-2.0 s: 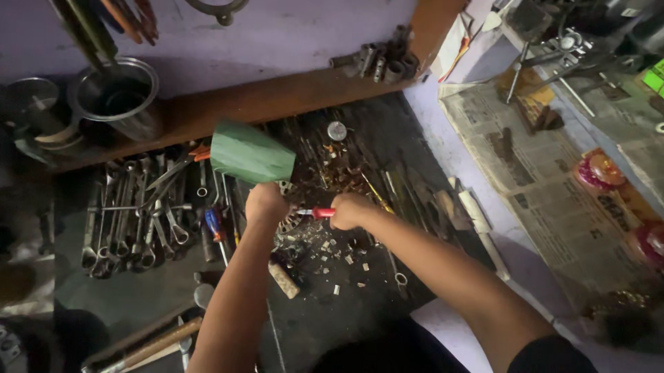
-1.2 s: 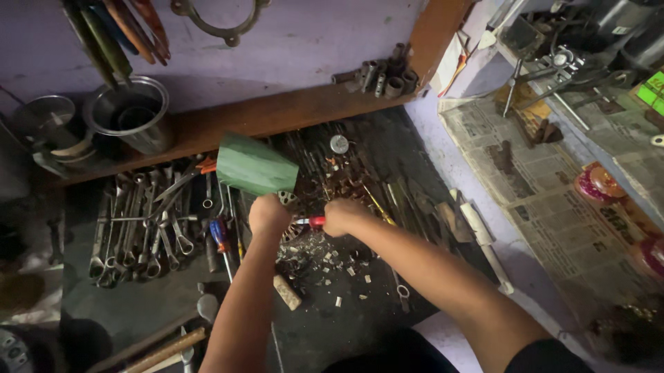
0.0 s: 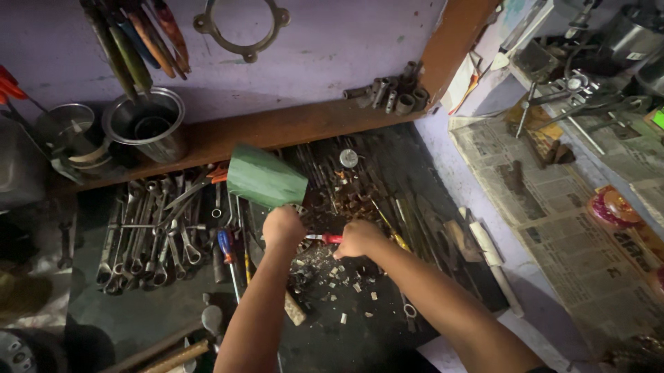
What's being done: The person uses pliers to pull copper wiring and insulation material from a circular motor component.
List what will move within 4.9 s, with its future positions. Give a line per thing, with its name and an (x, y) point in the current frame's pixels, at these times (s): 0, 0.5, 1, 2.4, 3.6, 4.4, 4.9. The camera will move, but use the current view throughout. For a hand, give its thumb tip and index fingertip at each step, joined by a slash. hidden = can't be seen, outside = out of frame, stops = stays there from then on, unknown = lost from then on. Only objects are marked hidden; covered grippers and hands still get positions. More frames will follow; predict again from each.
right hand: (337, 258)/(352, 242) (342, 248)/(352, 236) (343, 247)/(343, 234) (328, 247)/(331, 247) (357, 263)/(343, 258) (351, 257)/(337, 252) (352, 264)/(336, 258)

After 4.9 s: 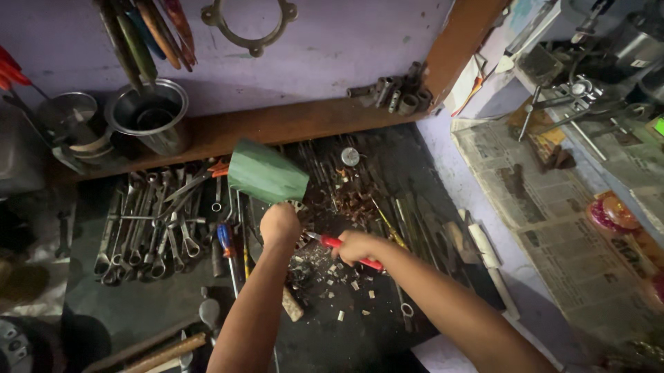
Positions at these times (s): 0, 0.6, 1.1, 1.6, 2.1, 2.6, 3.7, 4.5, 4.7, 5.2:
right hand: (350, 263)/(334, 256) (349, 258)/(335, 252) (341, 243)/(341, 237) (330, 253)/(353, 240) (332, 257)/(353, 246) (343, 250)/(350, 238) (345, 247)/(337, 249) (329, 252)/(346, 238) (329, 252)/(349, 241) (334, 256)/(350, 245)

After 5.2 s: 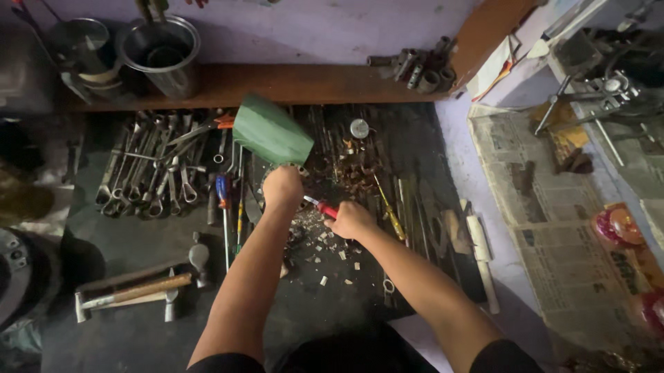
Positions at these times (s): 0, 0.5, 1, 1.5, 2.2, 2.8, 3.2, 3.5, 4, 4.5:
right hand: (326, 223)/(344, 214) (340, 224)/(344, 214) (337, 225)/(339, 209) (336, 217)/(328, 215) (333, 220)/(326, 220) (330, 218)/(332, 218) (333, 219)/(329, 219) (337, 217)/(338, 212) (331, 217)/(335, 213) (329, 223)/(333, 203)

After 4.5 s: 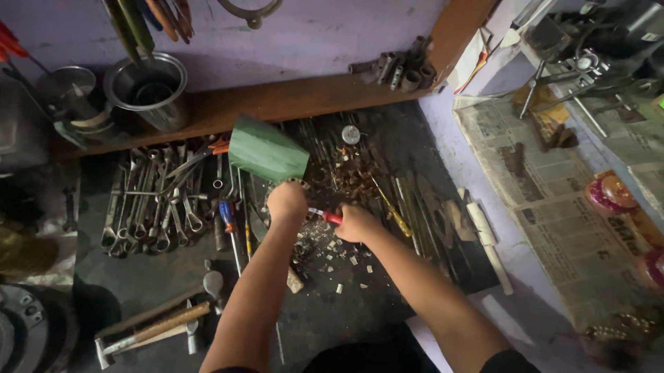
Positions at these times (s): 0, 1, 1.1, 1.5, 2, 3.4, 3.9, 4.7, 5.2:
red-handled pliers: (333, 218) (336, 213) (332, 213) (326, 215) (320, 211) (323, 220) (325, 219) stops
right hand: (339, 230)/(340, 211) (340, 221)/(342, 215) (331, 218)/(337, 217) (322, 218)/(332, 214) (315, 215)/(325, 208) (318, 222)/(330, 218) (315, 212)/(326, 205) (330, 230)/(340, 214) (328, 235)/(345, 228)

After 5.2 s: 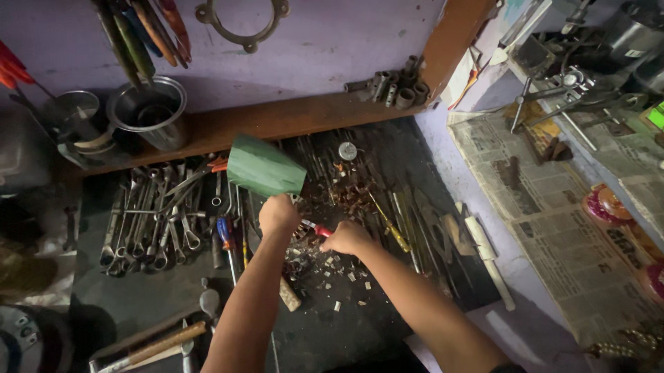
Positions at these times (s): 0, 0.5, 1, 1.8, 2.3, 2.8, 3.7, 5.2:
right hand: (324, 251)/(341, 243) (319, 253)/(342, 249) (336, 246)/(341, 236) (327, 238)/(338, 228) (317, 231)/(326, 229) (318, 237)/(324, 229) (321, 240)/(330, 226) (345, 230)/(343, 228)

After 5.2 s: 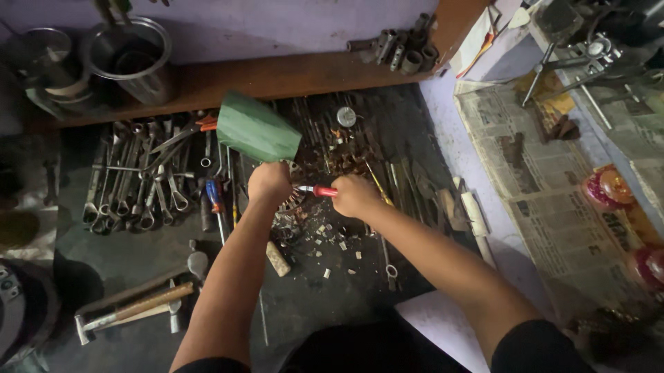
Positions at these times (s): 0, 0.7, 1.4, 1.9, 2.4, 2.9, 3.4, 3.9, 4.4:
right hand: (338, 196)/(337, 194) (331, 200)/(328, 196) (335, 202)/(333, 193) (333, 201)/(331, 193) (343, 200)/(342, 193) (334, 204)/(336, 196) (336, 204)/(338, 175) (335, 204)/(337, 181) (341, 197)/(338, 195)

